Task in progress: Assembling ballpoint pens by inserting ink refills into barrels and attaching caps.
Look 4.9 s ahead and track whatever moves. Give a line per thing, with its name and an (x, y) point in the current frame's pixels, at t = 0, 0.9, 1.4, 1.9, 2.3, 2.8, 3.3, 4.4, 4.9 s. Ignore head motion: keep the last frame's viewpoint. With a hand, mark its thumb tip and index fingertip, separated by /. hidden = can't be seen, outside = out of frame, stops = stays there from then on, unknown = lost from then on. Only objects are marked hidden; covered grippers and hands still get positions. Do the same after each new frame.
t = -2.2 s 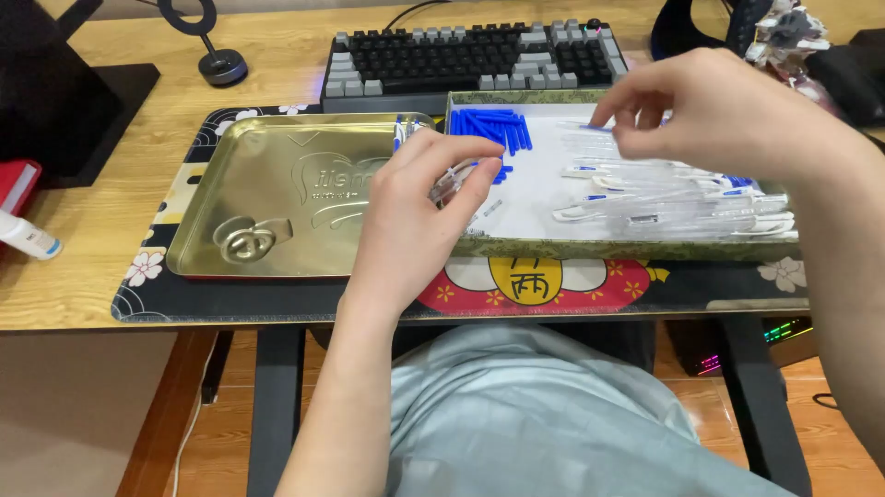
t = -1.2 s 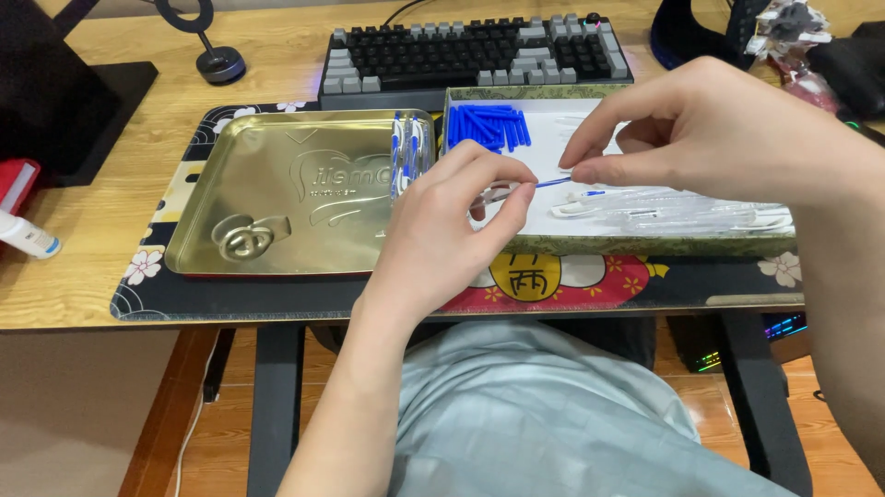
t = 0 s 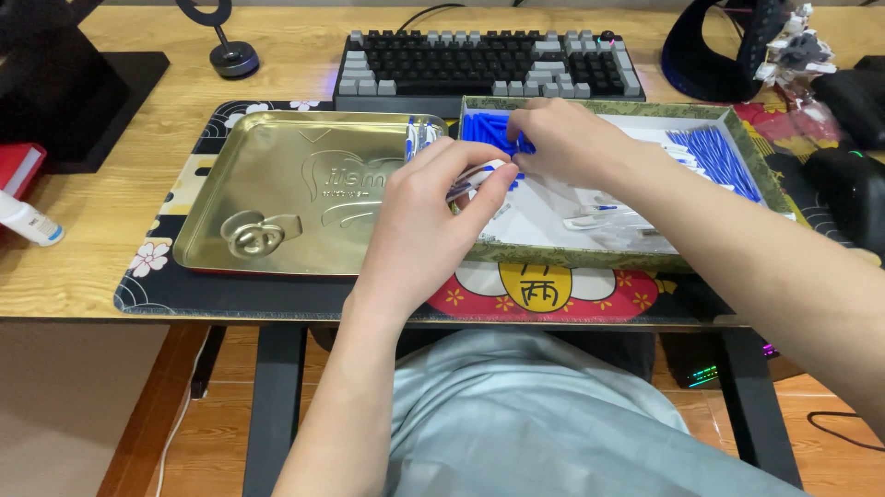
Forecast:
clear pen barrel with white clip: (463, 185) (459, 181) (464, 187) (471, 193) (489, 200) (494, 203) (547, 222) (521, 169) (502, 153)
blue plastic pen plunger cap: hidden (518, 132) (532, 168) (544, 157) (551, 164) (548, 166) (566, 217) hidden hidden
left hand: (507, 174)/(511, 171) (500, 172)/(502, 160) (503, 165)/(510, 166) (513, 172)/(520, 170) (532, 181)/(539, 176) (537, 185)/(547, 168) (564, 236)/(576, 207) (537, 176)/(545, 100) (509, 157)/(522, 115)
right hand: (523, 156)/(517, 142) (517, 137)/(516, 129) (555, 174)/(540, 172) (573, 157)/(568, 155) (575, 149)/(578, 178) (575, 157)/(580, 174) (564, 227)/(576, 231) (632, 132)/(603, 178) (609, 156)/(588, 190)

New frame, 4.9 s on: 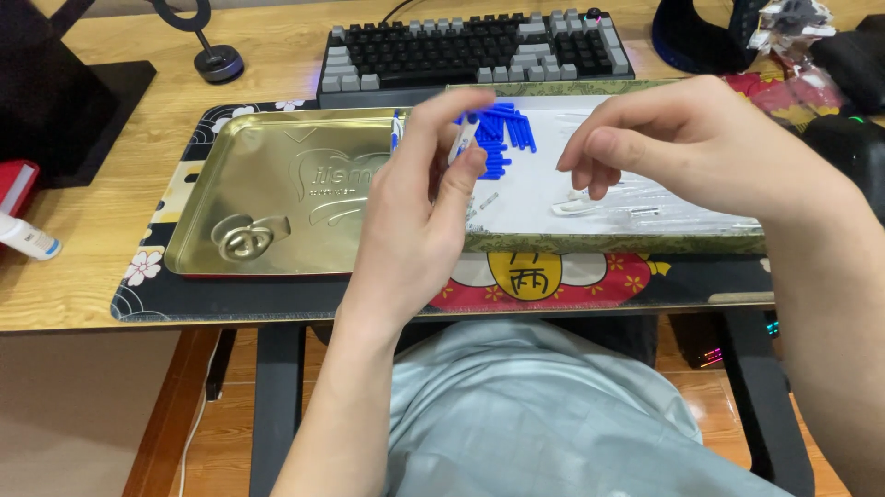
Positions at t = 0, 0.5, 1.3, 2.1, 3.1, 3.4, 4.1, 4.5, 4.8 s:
clear pen barrel with white clip: (460, 144) (460, 149) (287, 167) (331, 171) (383, 173) (373, 190) stops
clear pen barrel with white clip: hidden hidden hidden (653, 156) (614, 142) (512, 146) (318, 149) (332, 154) (349, 166)
left hand: (476, 146)/(487, 103) (478, 153)/(491, 125) (278, 176)/(274, 156) (316, 184)/(337, 203) (408, 156)/(407, 137) (490, 159)/(501, 140) (294, 89)/(311, 101) (322, 100)/(335, 107) (346, 108)/(349, 122)
right hand: (584, 139)/(567, 175) (560, 184)/(547, 208) (554, 197)/(541, 221) (618, 168)/(618, 170) (598, 149)/(607, 142) (506, 130)/(500, 147) (479, 229)/(477, 220) (465, 197)/(476, 196) (463, 212)/(467, 212)

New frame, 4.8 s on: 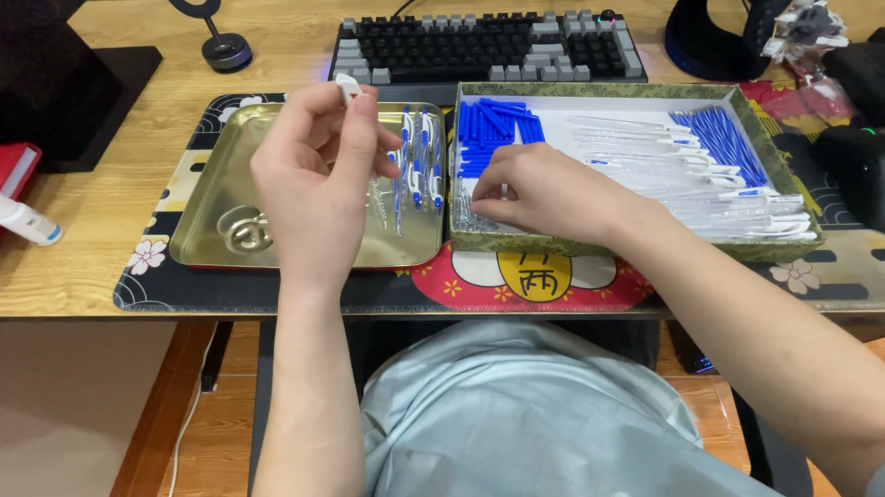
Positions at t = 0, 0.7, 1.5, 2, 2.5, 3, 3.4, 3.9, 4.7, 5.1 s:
clear pen barrel with white clip: (368, 159) (377, 162) (408, 161) (457, 170) (467, 176) (470, 176) (455, 165) (446, 163) (437, 162) (449, 166)
small metal spring: hidden hidden (526, 186) (528, 151) (518, 148) (507, 158) hidden hidden hidden hidden
left hand: (368, 99)/(369, 114) (390, 111)/(388, 115) (426, 128)/(422, 119) (485, 173)/(490, 146) (502, 171)/(504, 161) (507, 169)/(506, 159) (489, 152)/(500, 140) (479, 146)/(490, 138) (470, 145)/(481, 137) (483, 151)/(492, 145)
right hand: (474, 209)/(478, 210) (519, 187)/(519, 205) (544, 187)/(531, 203) (548, 166)/(529, 149) (525, 156)/(515, 135) (511, 159)/(502, 133) (522, 126)/(521, 126) (533, 148)/(541, 145) (532, 213)/(539, 212) (580, 219)/(568, 225)

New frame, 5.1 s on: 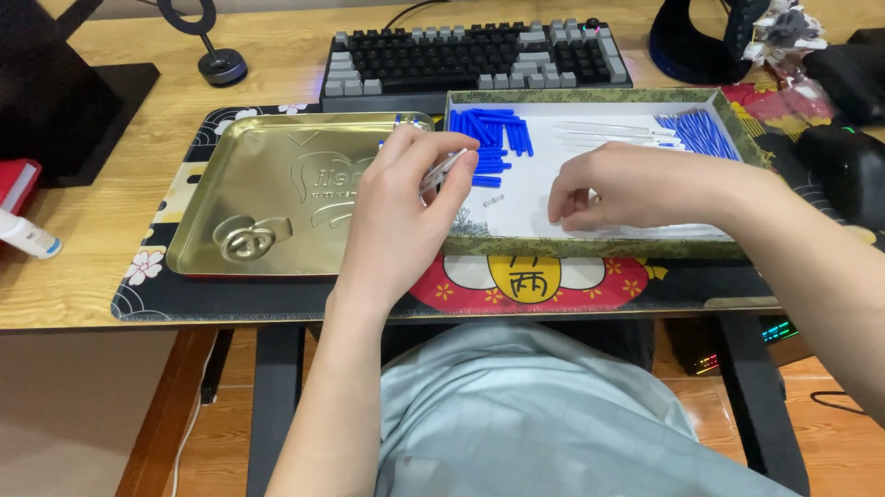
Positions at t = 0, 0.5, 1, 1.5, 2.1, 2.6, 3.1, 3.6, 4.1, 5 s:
clear pen barrel with white clip: (436, 174) (421, 171) (412, 168) (414, 168) (468, 193) (473, 195) (480, 196) (451, 183) (412, 177) (417, 178)
thin blue ink refill: hidden hidden (691, 133) (684, 101) (574, 173) (575, 172) (570, 171) hidden hidden hidden
left hand: (468, 159)/(478, 153) (451, 155)/(462, 147) (441, 150)/(449, 147) (442, 153)/(450, 147) (507, 184)/(511, 183) (511, 188)/(517, 187) (517, 190)/(520, 187) (489, 170)/(492, 157) (442, 149)/(455, 146) (455, 156)/(463, 149)
right hand: (568, 222)/(557, 229) (626, 185)/(617, 189) (704, 151)/(709, 156) (699, 107)/(697, 100) (578, 175)/(566, 180) (569, 180)/(554, 182) (576, 173)/(558, 175) (512, 24)/(466, 57) (483, 146)/(485, 137) (503, 134)/(499, 137)

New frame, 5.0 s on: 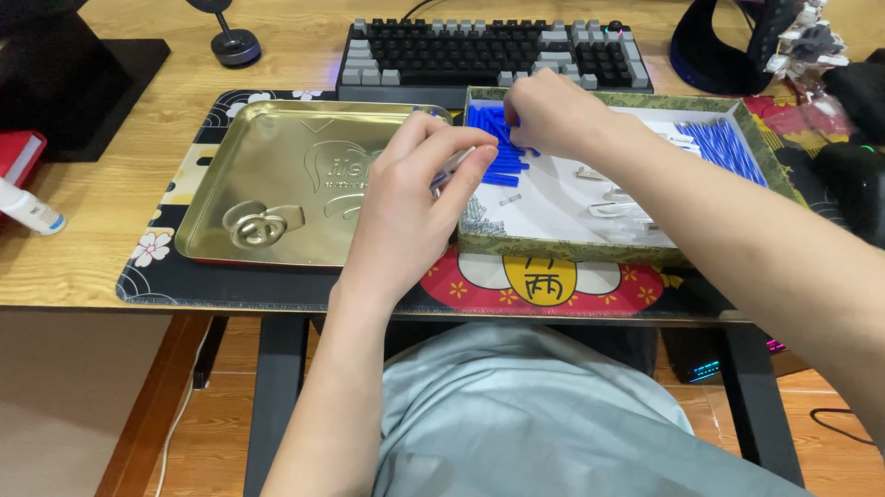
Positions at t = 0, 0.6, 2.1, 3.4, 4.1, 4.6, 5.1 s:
clear pen barrel with white clip: (445, 173) (457, 175) (510, 206) (519, 208) (517, 208) (520, 205) (544, 196)
blue plastic pen plunger cap: (510, 127) (586, 74) (590, 199) (596, 183) (584, 186) (568, 188) (607, 178)
left hand: (487, 152)/(493, 145) (500, 164)/(502, 154) (560, 191)/(578, 181) (570, 199)/(580, 190) (568, 201)/(572, 191) (564, 197)/(571, 194) (551, 207)/(554, 195)
right hand: (522, 132)/(517, 135) (606, 112)/(570, 69) (584, 209)/(566, 194) (622, 183)/(624, 175) (603, 187)/(587, 181) (588, 205)/(556, 182) (619, 184)/(608, 177)

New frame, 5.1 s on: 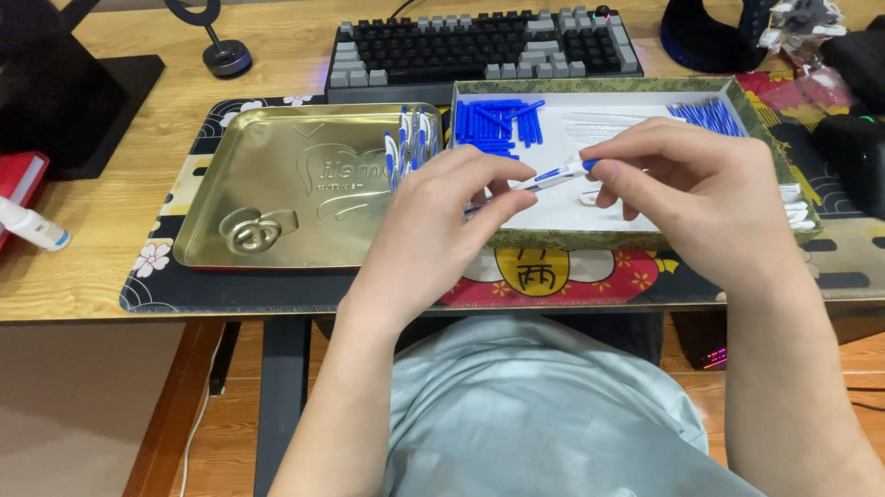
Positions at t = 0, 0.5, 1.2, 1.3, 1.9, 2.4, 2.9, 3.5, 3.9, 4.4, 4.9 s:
clear pen barrel with white clip: (523, 186) (532, 201) (512, 168) (512, 167) (524, 196) (532, 202) (534, 197) (526, 197) stops
blue plastic pen plunger cap: (584, 166) (587, 207) (581, 149) (581, 152) (591, 201) (597, 210) (599, 201) hidden hidden hidden hidden
left hand: (528, 197)/(532, 185) (530, 205)/(539, 195) (506, 178)/(516, 162) (506, 178)/(513, 162) (525, 202)/(539, 190) (531, 208)/(546, 194) (538, 208)/(552, 193) (534, 206)/(544, 190) stops
right hand: (597, 171)/(586, 164) (597, 209)/(581, 205) (639, 141)/(601, 161) (638, 140)/(597, 163) (606, 200)/(574, 194) (608, 205)/(589, 211) (608, 201)/(594, 203) (602, 191)/(586, 198) stops

